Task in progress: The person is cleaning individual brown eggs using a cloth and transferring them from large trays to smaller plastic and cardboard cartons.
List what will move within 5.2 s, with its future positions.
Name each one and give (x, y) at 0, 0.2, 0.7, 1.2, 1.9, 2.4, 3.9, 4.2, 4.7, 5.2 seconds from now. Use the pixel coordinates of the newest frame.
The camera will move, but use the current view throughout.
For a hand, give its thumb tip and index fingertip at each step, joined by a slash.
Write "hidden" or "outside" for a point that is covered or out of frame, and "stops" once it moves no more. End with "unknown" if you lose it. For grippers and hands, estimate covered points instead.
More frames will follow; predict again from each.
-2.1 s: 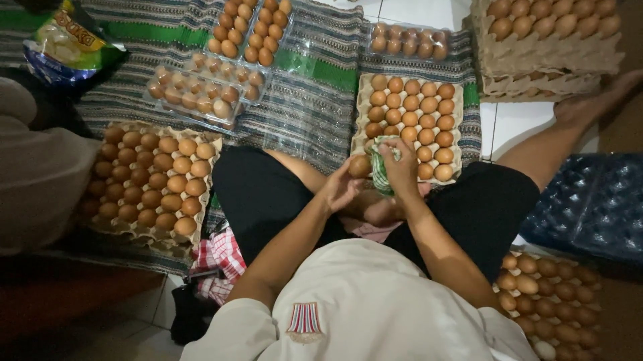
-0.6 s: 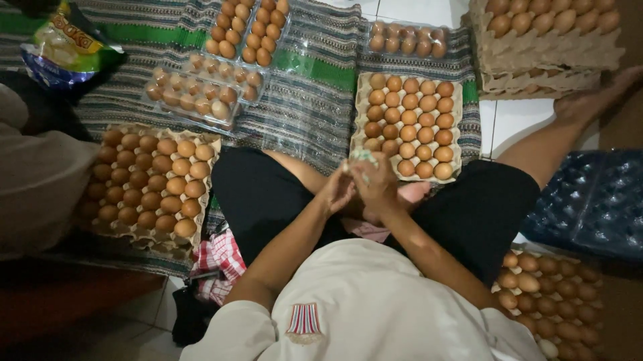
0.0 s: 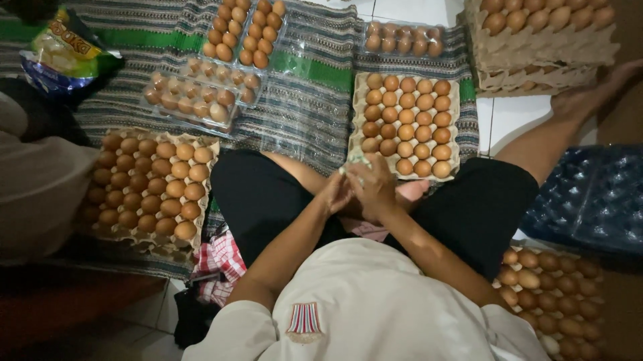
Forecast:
right hand: (346, 174)/(349, 169) (350, 174)/(353, 169) (342, 183)/(345, 181) (342, 179)/(348, 177) (348, 177)/(353, 173) (357, 161)/(359, 158) (345, 172)/(346, 167) (359, 158)/(363, 154) (353, 157)/(357, 153) (349, 161)/(351, 157)

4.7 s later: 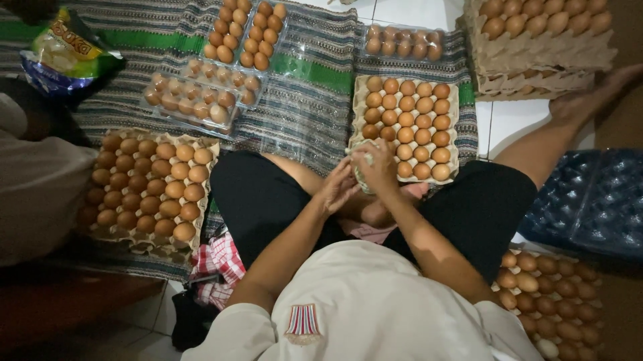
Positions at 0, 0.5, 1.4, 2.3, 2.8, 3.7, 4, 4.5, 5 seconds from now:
left hand: (352, 165)/(353, 154) (354, 166)/(349, 156) (347, 163)/(351, 157) (358, 171)/(358, 160) (355, 169)/(356, 159) (350, 166)/(353, 161) (352, 170)/(349, 163) (341, 219)/(363, 181) (351, 167)/(358, 171)
right hand: (353, 157)/(357, 153) (349, 162)/(351, 157) (358, 164)/(363, 158) (352, 162)/(355, 159) (351, 172)/(351, 164) (360, 165)/(362, 158) (350, 170)/(352, 162) (347, 173)/(351, 164) (347, 181)/(346, 169)

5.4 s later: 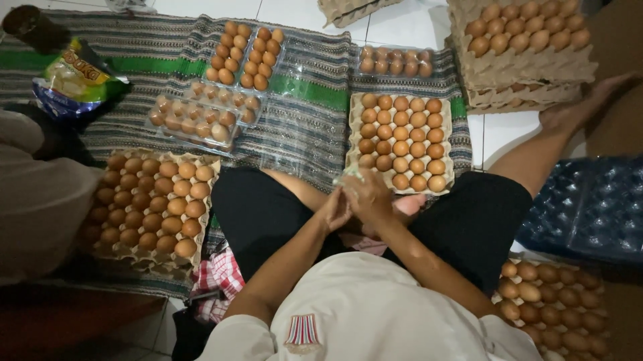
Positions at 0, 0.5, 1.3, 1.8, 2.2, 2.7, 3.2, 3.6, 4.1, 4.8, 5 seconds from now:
green and white cloth: (351, 174) (360, 176) (342, 183) (353, 177) (365, 179) (362, 182) (360, 181) (346, 185) (351, 179) (349, 181) (364, 187)
left hand: (342, 179)/(348, 187) (344, 178)/(353, 186) (344, 178)/(355, 182) (345, 180)/(350, 187) (346, 180)/(351, 176) (342, 178)/(356, 184) (344, 180)/(352, 177) (342, 182)/(345, 186) (343, 179)/(350, 185) (350, 194)/(356, 189) (344, 178)/(354, 185)
right hand: (342, 187)/(343, 178) (353, 181)/(352, 174) (334, 196)/(332, 190) (346, 188)/(346, 181) (358, 174)/(360, 167) (355, 172)/(357, 168) (356, 176)/(358, 168) (337, 198)/(336, 191) (343, 192)/(340, 185) (343, 195)/(341, 190) (354, 173)/(356, 169)

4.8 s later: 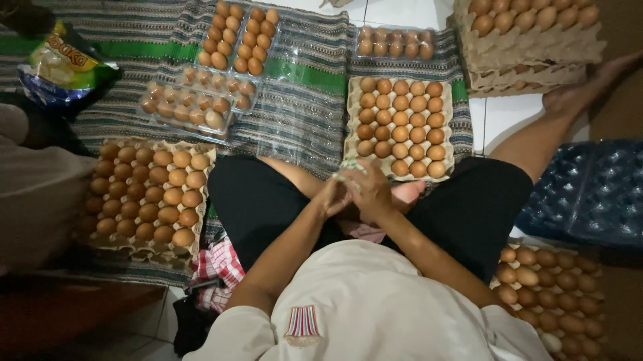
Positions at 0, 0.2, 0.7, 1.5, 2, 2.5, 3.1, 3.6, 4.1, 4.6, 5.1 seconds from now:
green and white cloth: (351, 167) (365, 173) (365, 171) (360, 163) (361, 166) (363, 171) (363, 171) (359, 165) (392, 170) (396, 155) (394, 151)
brown egg: hidden (353, 175) (353, 174) (352, 175) (352, 174) (352, 174) (353, 174) (352, 174) (328, 130) (309, 77) (309, 77)
left hand: (351, 180)/(357, 176) (345, 164)/(356, 171) (344, 165)/(350, 164) (345, 166)/(355, 166) (346, 166)/(355, 172) (344, 163)/(356, 172) (346, 166)/(352, 167) (347, 166)/(356, 162) (321, 125)/(326, 122) (311, 80)/(305, 72) (315, 85)/(307, 68)
right hand: (344, 182)/(342, 176) (356, 159)/(358, 154) (357, 161)/(361, 155) (353, 170)/(354, 164) (356, 163)/(358, 157) (356, 160)/(358, 153) (357, 160)/(359, 155) (354, 161)/(355, 155) (395, 142)/(399, 140) (397, 135)/(400, 131) (394, 135)/(398, 131)

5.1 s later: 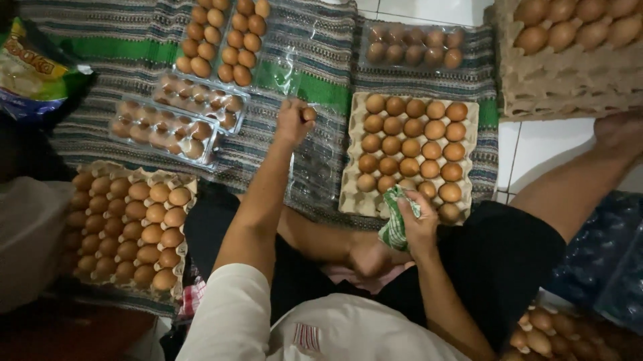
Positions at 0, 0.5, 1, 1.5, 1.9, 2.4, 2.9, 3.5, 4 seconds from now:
green and white cloth: (395, 219) (410, 220) (411, 221) (371, 231) (371, 238) (370, 242) (364, 238) (367, 241) (363, 236)
brown egg: (308, 113) (309, 127) stops
brown egg: (366, 183) (361, 182) (358, 175) (355, 210) (361, 220) stops
left hand: (314, 125)/(305, 107) (363, 197)/(365, 180) (365, 188)/(361, 166) (345, 216)/(346, 217) (356, 227)/(353, 220) (352, 224)/(357, 219) (351, 225)/(354, 232) stops
right hand: (396, 202)/(400, 195) (423, 197)/(428, 190) (424, 197)/(426, 191) (366, 238)/(373, 228) (367, 218)/(370, 214) (367, 222)/(369, 218) (356, 231)/(360, 223) stops

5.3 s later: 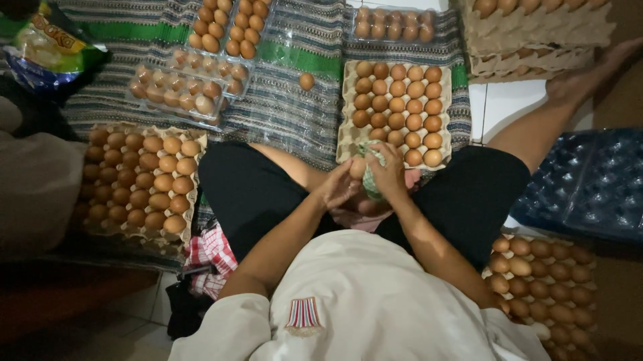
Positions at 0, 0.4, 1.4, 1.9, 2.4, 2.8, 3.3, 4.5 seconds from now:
green and white cloth: (372, 170) (361, 160) (359, 160) (365, 164) (368, 168) (361, 163) (352, 165) (358, 159)
left hand: (348, 159)/(359, 160) (346, 162)/(351, 169) (345, 162)/(348, 169) (347, 158)/(351, 165) (349, 157)/(354, 164) (349, 159)/(352, 165) (358, 161)/(354, 168) (344, 159)/(348, 168)
right hand: (365, 154)/(367, 148) (353, 175)/(350, 162) (349, 171)/(349, 162) (359, 165)/(360, 154) (363, 154)/(365, 149) (357, 165)/(356, 156) (346, 180)/(344, 172) (350, 170)/(348, 160)

